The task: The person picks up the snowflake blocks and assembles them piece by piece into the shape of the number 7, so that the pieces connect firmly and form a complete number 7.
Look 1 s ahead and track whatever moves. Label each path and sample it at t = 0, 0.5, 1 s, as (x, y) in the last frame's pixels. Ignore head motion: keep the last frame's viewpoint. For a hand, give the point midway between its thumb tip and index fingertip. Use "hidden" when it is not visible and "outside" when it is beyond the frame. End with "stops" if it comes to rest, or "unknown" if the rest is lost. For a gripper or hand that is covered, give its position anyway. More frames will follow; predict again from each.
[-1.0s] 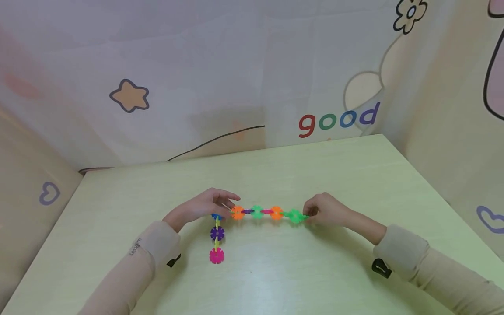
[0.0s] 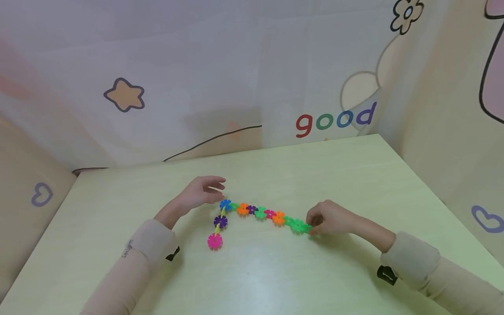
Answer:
left hand: (230, 188) (221, 223) (220, 222)
right hand: (309, 227) (299, 219) (296, 225)

